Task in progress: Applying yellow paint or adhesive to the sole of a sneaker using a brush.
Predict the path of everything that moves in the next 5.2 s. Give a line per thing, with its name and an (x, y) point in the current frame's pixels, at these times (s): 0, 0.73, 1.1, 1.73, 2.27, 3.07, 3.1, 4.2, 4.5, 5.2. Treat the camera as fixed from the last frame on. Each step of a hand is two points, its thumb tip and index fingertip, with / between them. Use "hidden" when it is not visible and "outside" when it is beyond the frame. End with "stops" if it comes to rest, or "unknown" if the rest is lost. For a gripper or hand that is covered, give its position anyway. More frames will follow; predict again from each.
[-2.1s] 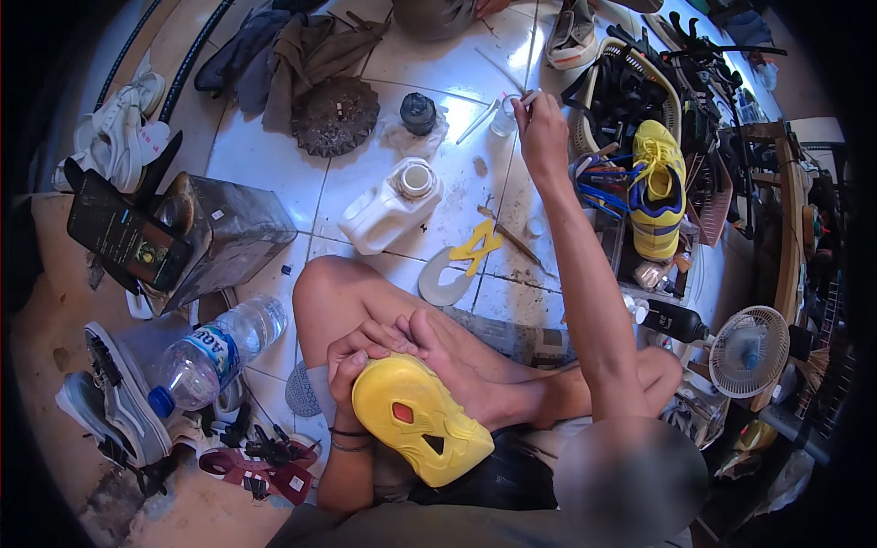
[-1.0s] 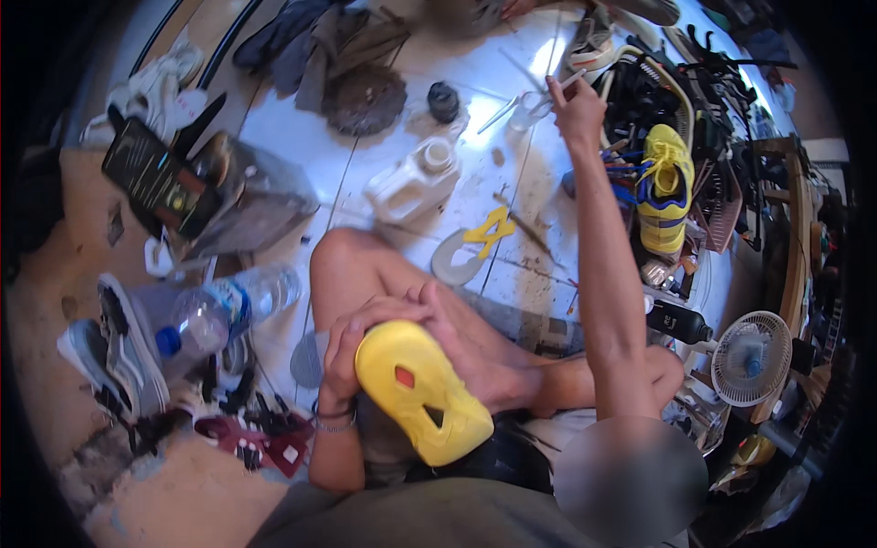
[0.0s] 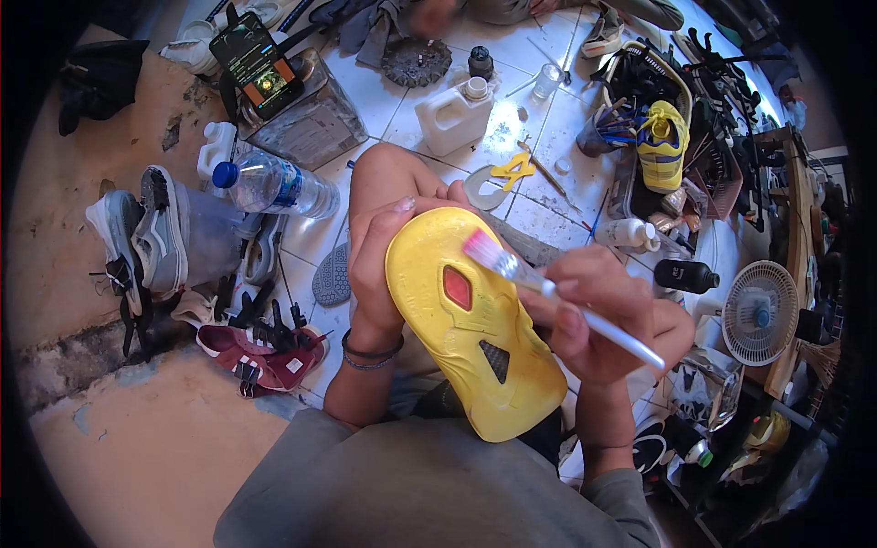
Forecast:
yellow sneaker with red diamond on sole: (474, 323) (476, 340) (471, 350) (475, 358) (472, 357) (469, 355) (468, 355) (473, 361) (473, 361) (473, 371)
white flat brush with pink bristles: (555, 293) (575, 301) (585, 323) (601, 376) (589, 325) (600, 350) (591, 345) (593, 303) (584, 317) (596, 354)
left hand: (393, 205)/(460, 213) (442, 230)/(440, 214) (447, 242)/(445, 222) (456, 249)/(459, 222) (453, 230)/(469, 224) (455, 242)/(461, 224) (454, 243)/(460, 225) (458, 228)/(480, 235) (460, 231)/(483, 237) (468, 242)/(517, 279)
right hand: (546, 300)/(570, 284) (568, 316)/(587, 294) (574, 339)/(590, 313) (589, 373)/(609, 346) (586, 326)/(601, 304) (584, 347)/(599, 332) (586, 345)/(601, 329) (603, 296)/(601, 290) (587, 313)/(590, 308) (598, 340)/(613, 330)

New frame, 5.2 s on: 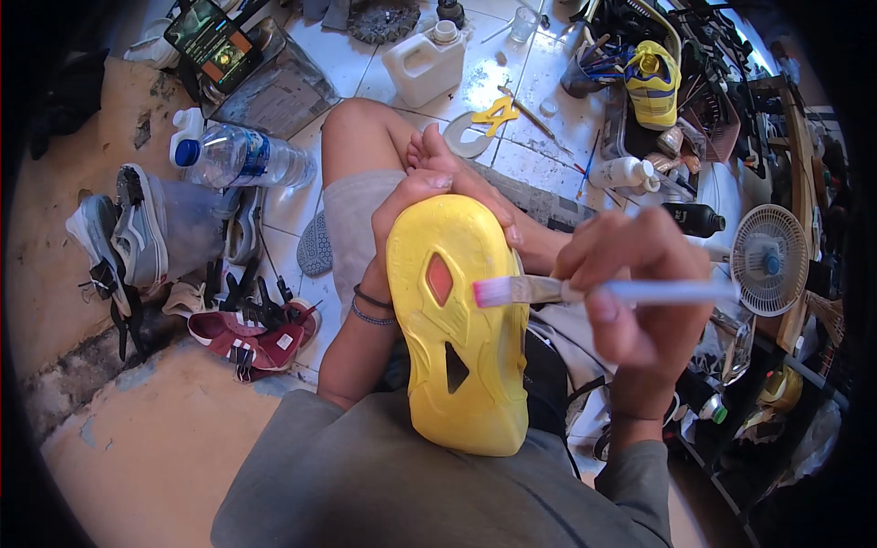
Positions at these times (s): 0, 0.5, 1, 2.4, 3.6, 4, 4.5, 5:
yellow sneaker with red diamond on sole: (459, 325) (484, 328) (490, 326) (462, 244) (468, 191) (479, 152) (490, 145) (561, 246)
white flat brush with pink bristles: (600, 290) (658, 227) (643, 220) (623, 56) (546, 5) (547, 4) (664, 228) (647, 400)
left hand: (439, 178)/(500, 215) (474, 180)/(521, 222) (486, 177)/(520, 214) (397, 139)/(438, 151) (415, 144)/(449, 155) (427, 142)/(453, 145) (407, 190)/(429, 152) (485, 339)/(510, 281)
right hand: (601, 272)/(619, 260) (662, 205)/(656, 186) (636, 201)/(640, 194) (608, 46)/(610, 53) outside/(559, 6) outside/(564, 2) (726, 251)/(709, 212) (672, 447)/(696, 402)

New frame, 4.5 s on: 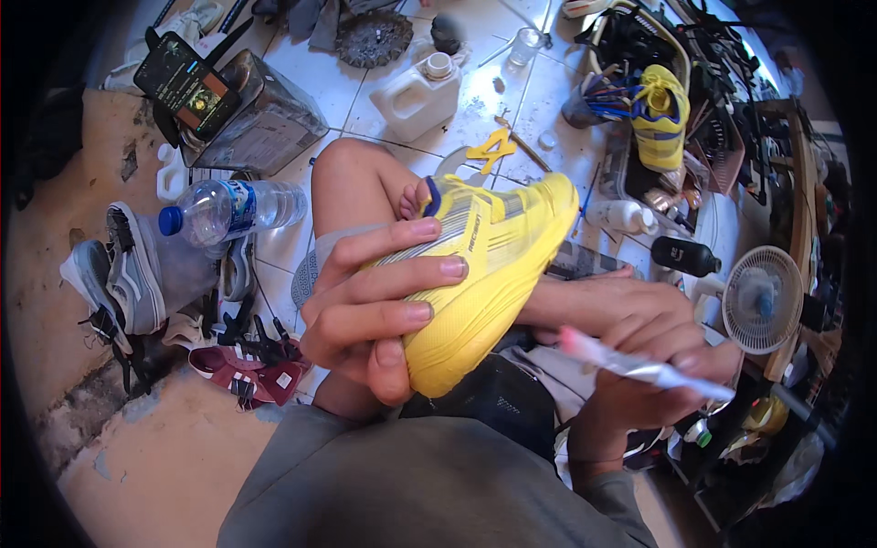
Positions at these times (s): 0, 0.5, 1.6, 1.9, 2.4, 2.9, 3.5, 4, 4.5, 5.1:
yellow sneaker with red diamond on sole: (480, 278) (533, 417) (530, 433) (528, 429) (522, 421) (530, 424) (528, 417) (524, 416) (522, 410) (528, 374)
white flat brush with pink bristles: (644, 367) (600, 507) (634, 496) (625, 499) (611, 529) (621, 531) outside outside (611, 529) (644, 417)
left hand: (394, 330)/(415, 289) (462, 474)/(484, 445) (436, 510)/(451, 491) (437, 500)/(446, 480) (427, 500)/(432, 476) (424, 506)/(428, 485) (430, 501)/(431, 479) (428, 488)/(432, 468) (398, 402)/(432, 372) (444, 273)/(474, 280)
right hand: (693, 407)/(695, 349) (614, 534)/(642, 501) (633, 518)/(652, 491) (613, 529)/(640, 498) outside/(643, 515) (622, 545)/(646, 516) outside/(665, 532) outside (605, 524)/(634, 503) (653, 376)/(658, 373)

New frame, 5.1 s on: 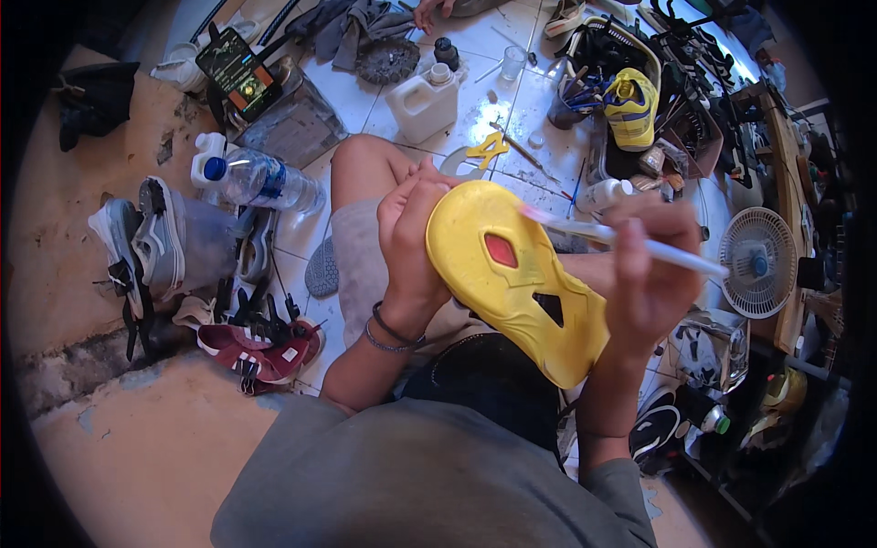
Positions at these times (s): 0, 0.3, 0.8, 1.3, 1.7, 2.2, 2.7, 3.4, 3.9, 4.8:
yellow sneaker with red diamond on sole: (521, 281) (516, 274) (513, 310) (521, 323) (518, 307) (470, 280) (461, 295) (464, 288) (465, 288) (466, 261)
white flat brush with pink bristles: (619, 238) (589, 210) (604, 256) (626, 280) (580, 314) (608, 239) (508, 189) stops
thin blue-handled paintbrush: (575, 192) (575, 192) (575, 192) (575, 192) (575, 192) (575, 192) (572, 176) (569, 164) (579, 137) (529, 46)
left hand: (441, 180)/(466, 197) (429, 157)/(456, 175) (452, 188)/(470, 191) (464, 207)/(477, 202) (451, 197)/(470, 196) (390, 215)/(413, 217) (384, 227)/(400, 230) (393, 222)/(410, 225) (395, 220)/(413, 224) (406, 221)/(420, 224)
right hand: (622, 224)/(628, 226) (590, 213)/(597, 205) (610, 247)/(619, 240) (629, 282)/(643, 269) (570, 329)/(590, 301) (598, 235)/(605, 236) (531, 173)/(536, 171) (576, 171)/(576, 167) (597, 129)/(592, 127) (528, 51)/(530, 47)

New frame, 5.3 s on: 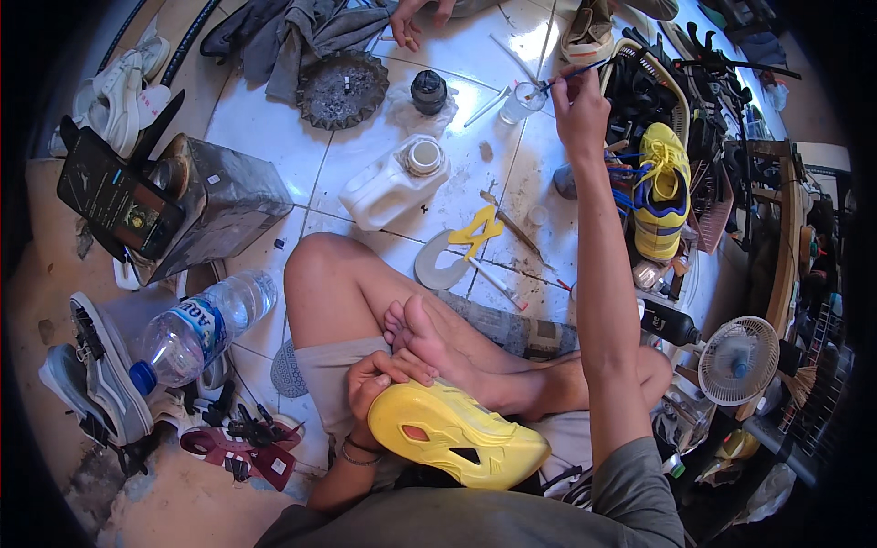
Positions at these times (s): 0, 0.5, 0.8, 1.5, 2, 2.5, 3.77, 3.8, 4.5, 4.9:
yellow sneaker with red diamond on sole: (458, 434) (458, 434) (457, 435) (452, 431) (454, 432) (460, 433) (465, 473) (465, 472) (459, 480) (454, 464)
thin blue-handled paintbrush: (567, 77) (550, 86) (571, 81) (657, 126) (548, 469) (559, 533) outside outside outside outside
left hand: (384, 379)/(402, 381) (385, 379)/(402, 381) (385, 379)/(403, 381) (372, 356)/(409, 362) (359, 339)/(422, 358) (337, 371)/(401, 378) (331, 459)/(341, 437) (333, 459)/(341, 437) (348, 475)/(310, 450) (353, 439)/(320, 435)
right hand: (551, 79)/(559, 75) (537, 92)/(544, 87) (564, 79)/(573, 80) (676, 138)/(661, 125) (567, 454)/(561, 442) (577, 518)/(576, 497) outside outside outside outside

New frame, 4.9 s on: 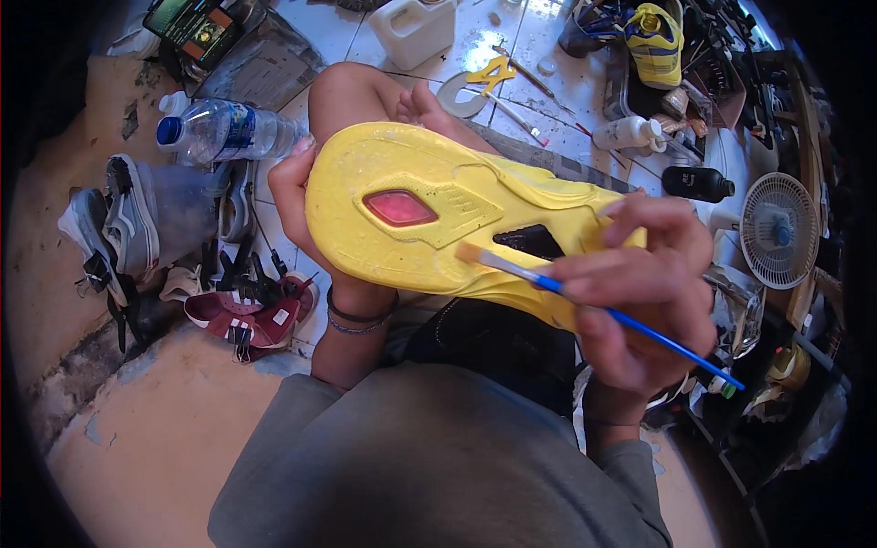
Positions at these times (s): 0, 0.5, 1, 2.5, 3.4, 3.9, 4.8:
yellow sneaker with red diamond on sole: (469, 219) (472, 217) (469, 215) (471, 217) (489, 221) (490, 223) (478, 216)
thin blue-handled paintbrush: (592, 306) (635, 311) (615, 303) (590, 236) (656, 310) (639, 330) (650, 310)
left hand: (353, 161)/(319, 146) (350, 159)/(321, 144) (350, 157)/(321, 140) (352, 152)/(338, 138) (355, 153)/(330, 138) (351, 162)/(330, 144) (338, 152)/(321, 135)
right hand: (586, 312)/(591, 286) (612, 309)/(615, 290) (602, 304)/(611, 282) (527, 376)/(527, 247) (652, 344)/(680, 316) (611, 363)/(643, 321) (647, 304)/(662, 292)

